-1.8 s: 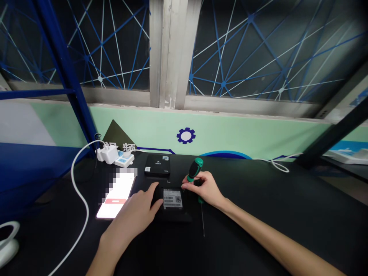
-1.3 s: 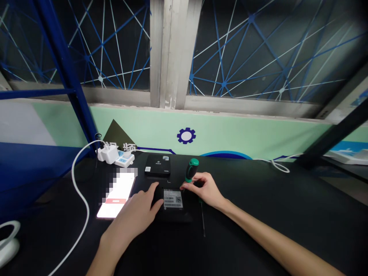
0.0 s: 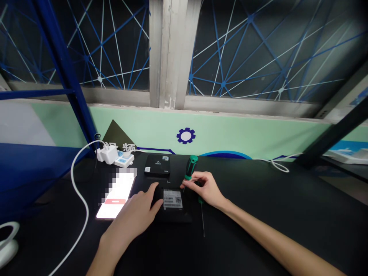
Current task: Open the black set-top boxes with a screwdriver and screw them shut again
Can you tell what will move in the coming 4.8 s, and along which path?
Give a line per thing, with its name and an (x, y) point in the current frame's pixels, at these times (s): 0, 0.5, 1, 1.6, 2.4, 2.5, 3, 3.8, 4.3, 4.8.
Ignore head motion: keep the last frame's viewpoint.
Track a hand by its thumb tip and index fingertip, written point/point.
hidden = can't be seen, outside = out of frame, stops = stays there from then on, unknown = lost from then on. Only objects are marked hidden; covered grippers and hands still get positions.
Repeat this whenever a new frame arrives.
green and black screwdriver: (188, 177) (190, 177) (188, 177) (189, 177) (188, 176) (188, 175) (190, 172) (198, 173) (191, 177) (189, 178)
right hand: (183, 181)/(185, 188) (181, 184)/(183, 185) (183, 183)/(185, 187) (181, 183)/(184, 186) (183, 182)/(182, 185) (184, 181)/(181, 185) (186, 177)/(183, 180) (190, 173)/(194, 186) (182, 181)/(186, 186) (181, 188)/(186, 184)

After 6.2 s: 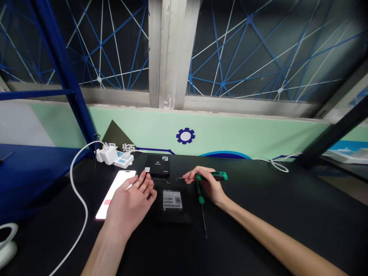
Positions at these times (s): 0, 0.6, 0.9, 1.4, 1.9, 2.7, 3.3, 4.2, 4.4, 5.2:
green and black screwdriver: (199, 177) (198, 178) (198, 181) (207, 178) (202, 183) (192, 193) stops
green and black screwdriver: (201, 200) (201, 200) (201, 200) (201, 200) (201, 200) (201, 200) (201, 200) (204, 180) (201, 169) (195, 163)
left hand: (140, 176)/(145, 170) (140, 176)/(147, 170) (140, 175)/(147, 169) (139, 175)/(147, 169) (140, 174)/(143, 163) (166, 201)/(162, 192) (167, 192)/(175, 188) (164, 186)/(170, 184) (166, 190)/(170, 187) (166, 189)/(170, 186)
right hand: (198, 167)/(192, 180) (191, 172)/(191, 181) (189, 174)/(189, 185) (206, 162)/(205, 178) (197, 163)/(201, 163) (187, 176)/(186, 178) (186, 173)/(186, 176) (199, 167)/(195, 168) (204, 157)/(203, 158) (196, 139)/(206, 152)

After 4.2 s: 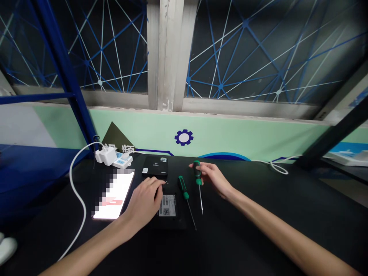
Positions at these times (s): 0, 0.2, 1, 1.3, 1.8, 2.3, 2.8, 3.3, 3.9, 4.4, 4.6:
green and black screwdriver: (199, 181) (196, 170) (189, 165) (187, 165) (184, 168) (182, 171) (183, 170) (181, 173) (182, 173) (181, 175) (184, 173)
left hand: (161, 187)/(167, 185) (163, 191)/(166, 188) (163, 190)/(167, 187) (166, 192)/(168, 187) (168, 198)/(170, 188) (166, 196)/(170, 189) (166, 196)/(170, 189) (166, 196)/(170, 188) (168, 199)/(172, 191) stops
right hand: (195, 168)/(192, 169) (200, 159)/(199, 159) (193, 140)/(202, 154) (190, 140)/(197, 155) (184, 146)/(194, 158) (180, 147)/(191, 160) (185, 142)/(191, 158) (185, 149)/(187, 161) (181, 151)/(186, 161) (179, 151)/(184, 161) (183, 151)/(188, 160)

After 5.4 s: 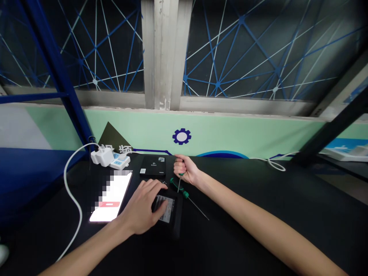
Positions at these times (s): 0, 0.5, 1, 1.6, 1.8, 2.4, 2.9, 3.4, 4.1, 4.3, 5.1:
green and black screwdriver: (186, 195) (186, 195) (186, 195) (186, 194) (185, 195) (185, 198) (185, 199) (183, 203) stops
green and black screwdriver: (181, 175) (180, 175) (185, 167) (189, 183) (193, 188) (198, 196) (194, 199) stops
black set-top box cover with white label: (166, 211) (165, 211) (165, 209) (167, 207) (166, 207) (167, 205) (167, 205) (166, 204) (165, 204) (165, 204) (170, 176)
left hand: (165, 200)/(168, 192) (165, 199)/(167, 193) (164, 197)/(166, 192) (165, 195)/(166, 191) (164, 194)/(166, 190) (163, 193)/(165, 188) (163, 192)/(165, 188) (160, 189)/(162, 184) (150, 178)/(155, 177) (150, 178)/(155, 177) (152, 174)/(134, 189)
right hand: (175, 156)/(184, 161) (174, 154)/(183, 159) (179, 148)/(185, 152) (168, 181)/(175, 175) (171, 180)/(177, 175) (186, 177)/(185, 181) (185, 176)/(185, 181) (184, 174)/(185, 178) (176, 232)/(164, 196) (176, 231)/(166, 196) (177, 192)/(187, 179)

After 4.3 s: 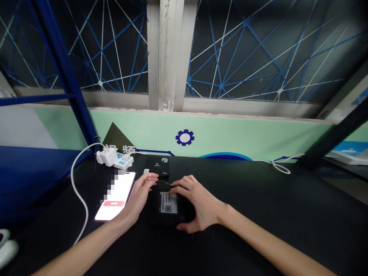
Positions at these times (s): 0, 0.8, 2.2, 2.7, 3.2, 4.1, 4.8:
black set-top box cover with white label: (169, 205) (174, 177) (165, 169) stops
green circuit board: hidden (168, 208) (168, 208) (167, 207) (167, 207) (175, 198) (186, 190)
left hand: (154, 179)/(159, 177) (156, 174)/(139, 189) (153, 179)/(140, 194) (151, 174)/(144, 189) (151, 173)/(143, 188) (152, 173)/(145, 190) (156, 175)/(148, 190)
right hand: (180, 232)/(170, 197) (181, 193)/(191, 180) (176, 177)/(180, 179) (181, 201)/(179, 198) (180, 202)/(180, 199) (181, 195)/(182, 196) (183, 189)/(186, 190)

